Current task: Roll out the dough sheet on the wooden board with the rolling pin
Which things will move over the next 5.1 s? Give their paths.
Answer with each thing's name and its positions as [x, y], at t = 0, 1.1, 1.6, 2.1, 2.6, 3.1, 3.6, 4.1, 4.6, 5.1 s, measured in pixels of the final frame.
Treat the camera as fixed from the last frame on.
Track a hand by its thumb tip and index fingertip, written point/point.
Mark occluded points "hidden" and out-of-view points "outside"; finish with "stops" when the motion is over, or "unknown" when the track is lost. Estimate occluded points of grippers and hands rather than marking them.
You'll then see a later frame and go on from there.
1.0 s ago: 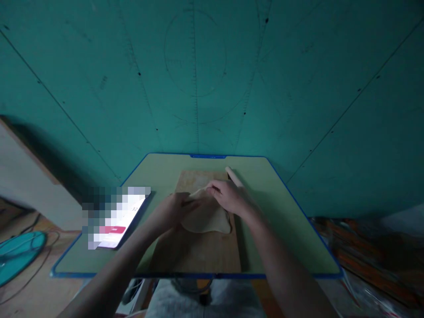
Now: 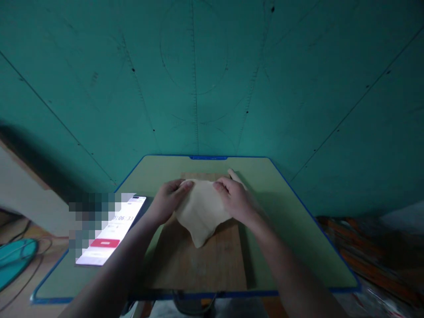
pale dough sheet: [202, 208] [200, 212] [198, 214] [196, 218] [196, 218] [198, 214] [203, 201] [202, 205] [206, 205] [202, 204]
left hand: [195, 180]/[193, 191] [192, 187]/[193, 196] [194, 193]/[198, 198] [196, 197]/[199, 197] [196, 198]/[199, 199] [193, 189]/[193, 189] [198, 195]/[196, 194] [187, 187]/[189, 180] [210, 207]/[203, 188] [211, 260]/[202, 216]
right hand: [215, 182]/[214, 192] [214, 184]/[211, 192] [204, 198]/[203, 192] [201, 198]/[200, 205] [201, 197]/[204, 211] [203, 195]/[205, 204] [215, 181]/[218, 192] [219, 187]/[220, 194] [206, 196]/[205, 184] [207, 195]/[210, 180]

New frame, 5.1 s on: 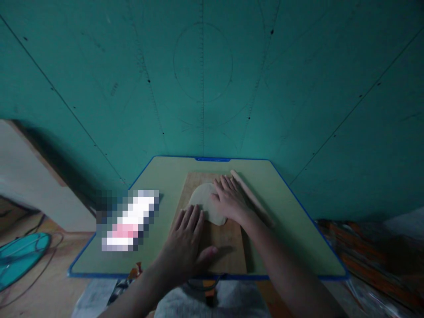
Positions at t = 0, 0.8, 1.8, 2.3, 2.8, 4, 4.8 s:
wooden rolling pin: [252, 197] [250, 195] [207, 191] [209, 182] [208, 183] [203, 197] [208, 201]
left hand: [215, 251]/[207, 213] [164, 231]/[186, 217] [195, 188]/[198, 188] [196, 174]/[196, 175] [196, 175]/[198, 171] [192, 210]/[191, 193] [202, 188]/[202, 183]
right hand: [211, 194]/[214, 181] [246, 200]/[247, 191] [214, 188]/[212, 188] [217, 163]/[217, 167] [216, 170]/[218, 168] [213, 194]/[213, 184] [213, 195]/[214, 188]

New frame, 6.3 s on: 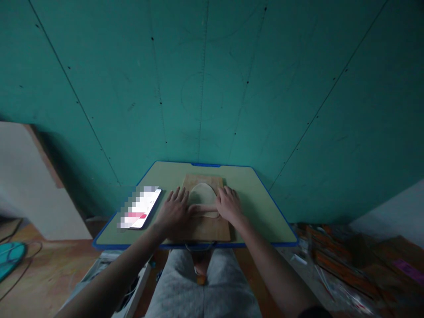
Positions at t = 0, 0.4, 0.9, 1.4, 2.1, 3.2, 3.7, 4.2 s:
wooden rolling pin: [202, 208] [202, 196] [203, 191] [202, 191] [203, 199] [201, 217] [202, 213] [194, 205]
left hand: [194, 205]/[190, 193] [195, 176]/[190, 178] [196, 169]/[191, 172] [198, 168]/[193, 171] [198, 183]/[193, 181] [192, 230]/[194, 213] [195, 230]/[199, 212] [174, 230]/[189, 207]
right hand: [218, 197]/[217, 189] [215, 177]/[215, 177] [213, 170]/[214, 170] [212, 168]/[212, 168] [212, 181]/[211, 179] [212, 219]/[212, 204] [207, 195]/[208, 187] [190, 176]/[187, 175]

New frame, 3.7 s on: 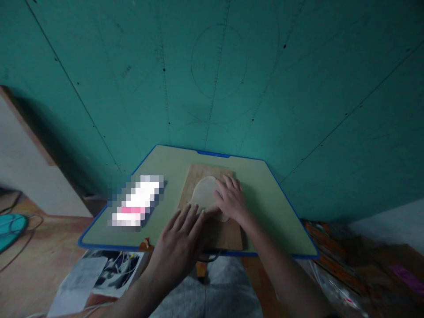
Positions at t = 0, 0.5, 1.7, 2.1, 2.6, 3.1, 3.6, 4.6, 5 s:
wooden rolling pin: [208, 211] [199, 201] [210, 209] [192, 205] [207, 206] [188, 206] [206, 213] [206, 213] [223, 197]
left hand: [201, 234]/[206, 213] [175, 231]/[195, 206] [222, 252]/[229, 240] [175, 244]/[192, 231] [198, 244]/[213, 225] [170, 232]/[179, 211] [185, 216]/[188, 199] [206, 191]/[207, 181] [233, 168]/[229, 173]
right hand: [215, 190]/[215, 180] [196, 166]/[191, 165] [207, 185]/[199, 178] [184, 173]/[182, 170] [208, 187]/[202, 174] [185, 177]/[185, 169] [227, 221]/[222, 204] [209, 239]/[198, 233] [237, 215]/[229, 196]

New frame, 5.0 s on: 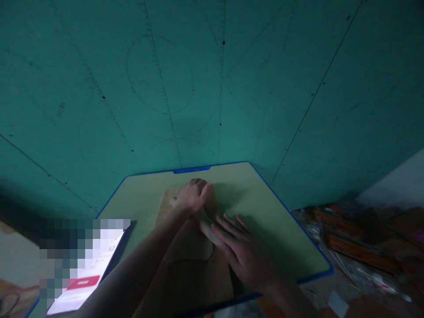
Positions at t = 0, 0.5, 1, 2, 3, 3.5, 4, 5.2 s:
wooden rolling pin: [203, 224] [187, 242] [203, 227] [196, 234] [207, 221] [204, 229] [206, 205] [187, 236]
left hand: [209, 184]/[208, 190] [192, 216]/[194, 203] [205, 192]/[205, 196] [191, 213]/[194, 201] [202, 198]/[203, 190] [194, 226]/[192, 205] [198, 192]/[193, 183] [174, 251]/[178, 223]
right hand: [222, 245]/[207, 224] [195, 273]/[179, 256] [219, 252]/[201, 227] [209, 262]/[203, 234] [215, 232]/[219, 211] [216, 240]/[215, 221] [215, 186]/[217, 188] [209, 270]/[204, 234]

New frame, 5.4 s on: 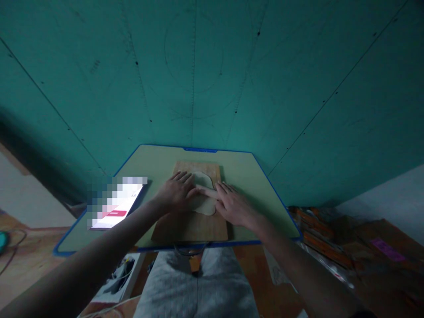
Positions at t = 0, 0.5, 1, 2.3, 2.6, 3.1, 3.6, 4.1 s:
wooden rolling pin: [205, 192] [201, 195] [196, 195] [199, 201] [204, 202] [196, 202] [214, 200] [204, 198]
left hand: [197, 190]/[196, 181] [197, 190]/[197, 179] [194, 189]/[200, 184] [200, 182]/[202, 172] [208, 182]/[211, 172] [202, 183]/[206, 176] [222, 184]/[225, 177] [207, 190]/[213, 181]
right hand: [216, 201]/[214, 185] [212, 223]/[202, 199] [200, 230]/[189, 207] [182, 253]/[172, 223] [194, 244]/[182, 222] [174, 248]/[168, 222] [214, 231]/[205, 212] [198, 230]/[196, 208]

